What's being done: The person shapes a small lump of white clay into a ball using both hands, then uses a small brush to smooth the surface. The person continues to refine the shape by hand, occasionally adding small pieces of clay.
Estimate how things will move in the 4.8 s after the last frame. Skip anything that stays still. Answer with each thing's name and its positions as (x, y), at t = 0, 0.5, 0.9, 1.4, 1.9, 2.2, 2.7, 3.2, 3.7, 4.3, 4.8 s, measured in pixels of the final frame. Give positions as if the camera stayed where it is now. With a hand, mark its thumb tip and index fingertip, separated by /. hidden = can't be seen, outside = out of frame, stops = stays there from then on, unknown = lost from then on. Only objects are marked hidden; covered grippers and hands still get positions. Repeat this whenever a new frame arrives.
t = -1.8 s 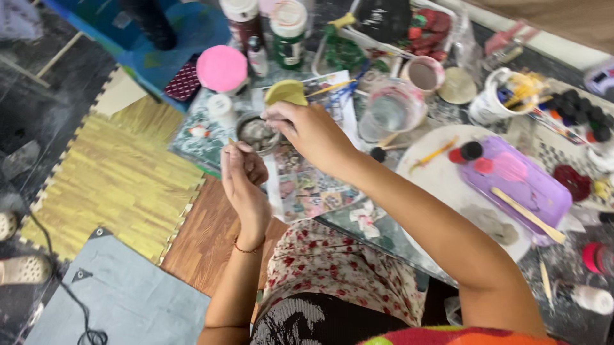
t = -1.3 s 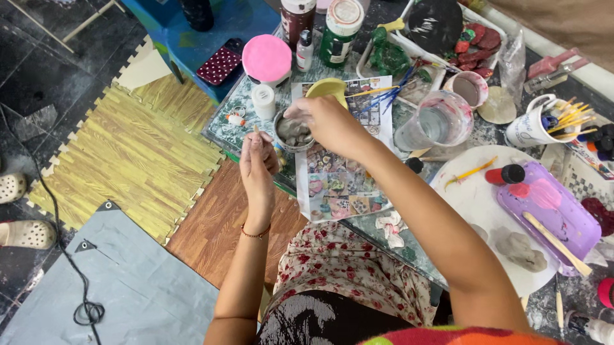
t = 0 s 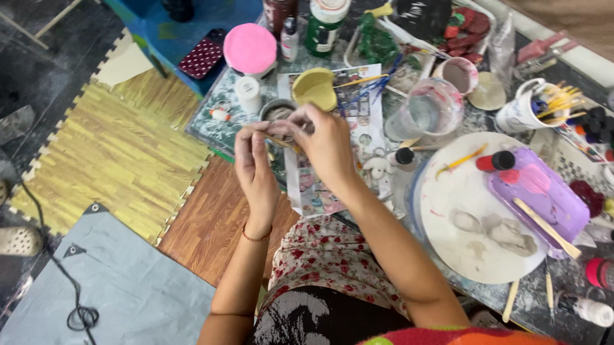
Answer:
wooden brush tool with yellow tip: (281, 142) (423, 216) (541, 277) (553, 245) (473, 122) (564, 185) (581, 322) (564, 310) (563, 314) (563, 296) (561, 300)
small rounded clay figure: (466, 221) (466, 221) (466, 221) (471, 239) (460, 228) (472, 230) (496, 259) (486, 261) (483, 258) (482, 268) (477, 266)
left hand: (258, 136)/(268, 131) (429, 212)/(442, 199) (486, 244)/(510, 211) (475, 255)/(497, 227) (468, 242)/(483, 220) (477, 243)/(494, 222) (506, 270)/(529, 249) (494, 277)/(523, 254) (491, 278)/(522, 251) (482, 282)/(510, 257) (482, 282)/(507, 260)
right hand: (287, 126)/(290, 112) (406, 218)/(417, 204) (535, 274)/(541, 273) (549, 243)/(560, 241) (469, 124)/(478, 117) (583, 195)/(581, 193) (577, 320)/(572, 317) (567, 310)/(566, 308) (569, 317)/(556, 311) (571, 300)/(560, 293) (572, 302)/(559, 298)

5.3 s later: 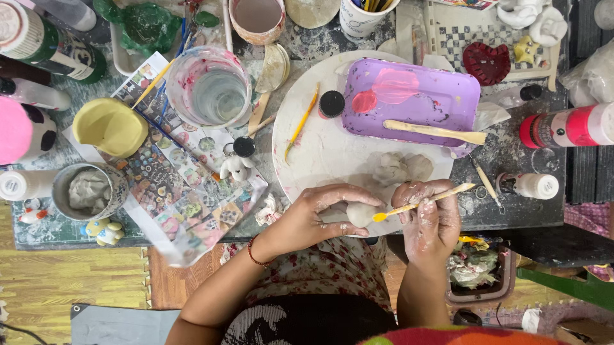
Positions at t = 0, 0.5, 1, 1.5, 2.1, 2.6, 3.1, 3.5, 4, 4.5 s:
wooden brush tool with yellow tip: (424, 201) (427, 205) (425, 205) (418, 212) (425, 210) (431, 208) (413, 214) (434, 209) (409, 219) (435, 214)
right hand: (430, 203)/(418, 197) (423, 203)/(418, 201) (423, 206)/(419, 202) (420, 208)/(415, 203) (421, 205)/(417, 203) (424, 209)/(421, 203) (418, 208)/(417, 207) (421, 209)/(419, 206) (411, 214)/(410, 209) (422, 209)/(421, 207)

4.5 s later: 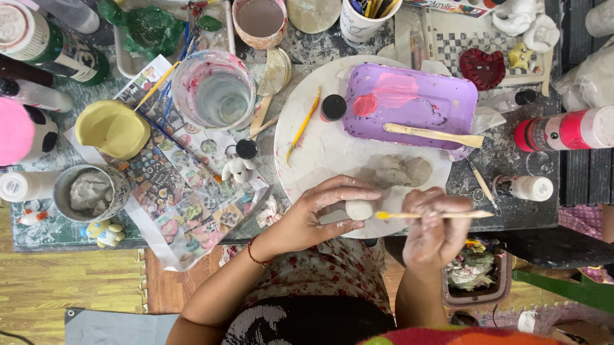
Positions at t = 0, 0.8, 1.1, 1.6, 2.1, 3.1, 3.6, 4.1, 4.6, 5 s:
wooden brush tool with yellow tip: (434, 215) (440, 220) (434, 220) (435, 231) (427, 206) (426, 201) (413, 194) (406, 207) (421, 189) (409, 200)
small rounded clay figure: (359, 209) (356, 195) (354, 203) (357, 212) (361, 220) stops
left hand: (358, 230)/(376, 197) (356, 216)/(370, 171) (360, 225)/(371, 177) (341, 200)/(368, 221) (353, 199)/(367, 224) (355, 200)/(376, 223) (352, 196)/(373, 221) (352, 195)/(366, 228) (353, 198)/(372, 226) (351, 201)/(373, 228)
right hand: (421, 210)/(420, 207) (444, 214)/(443, 210) (438, 216)/(437, 212) (436, 227)/(439, 219) (421, 203)/(421, 199) (418, 192)/(418, 193) (412, 193)/(410, 193) (411, 197)/(408, 192) (415, 188)/(411, 185) (408, 186)/(404, 185)

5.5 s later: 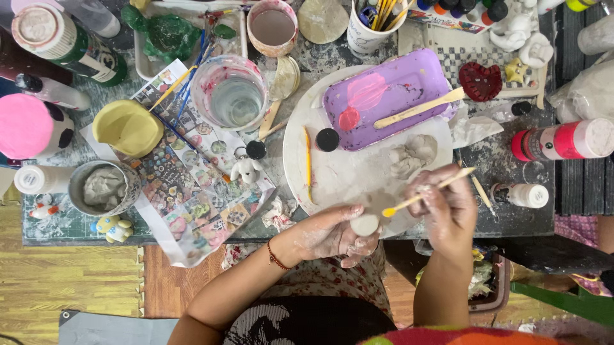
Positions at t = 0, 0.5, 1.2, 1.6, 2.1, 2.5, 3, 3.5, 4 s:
wooden brush tool with yellow tip: (429, 192) (436, 185) (363, 169) (340, 148) stops
small rounded clay figure: (364, 224) (361, 223) (333, 195) (327, 195) (325, 191) stops
large irregular clay lump: (413, 156) (413, 156) (413, 156) (413, 156) (407, 194) (414, 190) (408, 192) (397, 193) (393, 191)
left hand: (360, 204)/(378, 232) (361, 235)/(369, 222) (332, 218)/(326, 183) (320, 224)/(323, 189) (366, 228)/(368, 194) (366, 218)/(378, 190) (363, 214)/(376, 188) (360, 209)/(374, 179) (367, 203)/(373, 180)
right hand: (423, 194)/(420, 195) (434, 187)/(443, 178) (352, 176)/(354, 164) (368, 209)/(380, 177) (383, 209)/(394, 182) (398, 204)/(407, 200) (424, 200)/(421, 191) (427, 199)/(425, 188) (387, 203)/(405, 184)

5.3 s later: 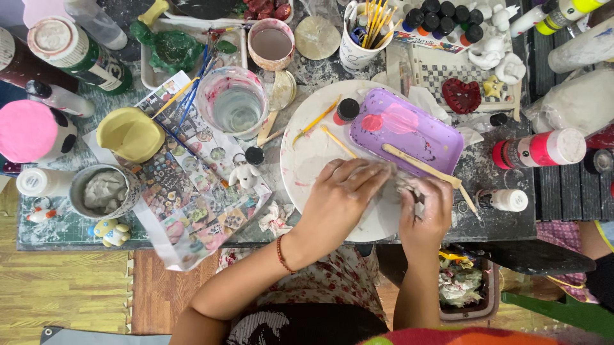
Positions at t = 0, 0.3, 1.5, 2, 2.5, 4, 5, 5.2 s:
large irregular clay lump: (403, 184) (404, 185) (390, 192) stops
small piece of clay: hidden hidden (375, 225) (378, 241) (377, 236) (368, 231) (375, 246) (373, 249)
left hand: (367, 196)/(384, 167) (362, 188)/(382, 149) (365, 222)/(389, 206) (369, 243)/(394, 232) (381, 261)/(398, 227) (372, 238)/(387, 234) (364, 236)/(389, 232) (365, 243)/(390, 245)
right hand: (405, 190)/(415, 180) (399, 189)/(412, 177) (370, 215)/(384, 217) (378, 249)/(400, 220) (382, 239)/(401, 213) (387, 263)/(375, 205) (377, 246)/(381, 212) (374, 249)/(381, 208)

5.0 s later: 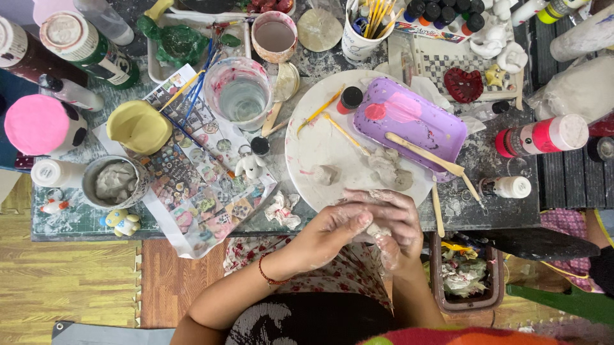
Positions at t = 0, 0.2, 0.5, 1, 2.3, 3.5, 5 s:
small piece of clay: (377, 231) (375, 233) (361, 213) (364, 211) hidden hidden hidden
left hand: (366, 220)/(391, 217) (367, 227)/(391, 229) (356, 208)/(380, 201) (358, 200)/(378, 199) (342, 159)/(391, 136) (352, 179)/(386, 142) (398, 92)/(408, 60)
right hand: (380, 232)/(383, 199) (376, 234)/(382, 194) (378, 229)/(387, 193) (387, 226)/(394, 194) (354, 232)/(367, 162) (335, 240)/(335, 172) (408, 125)/(441, 66)

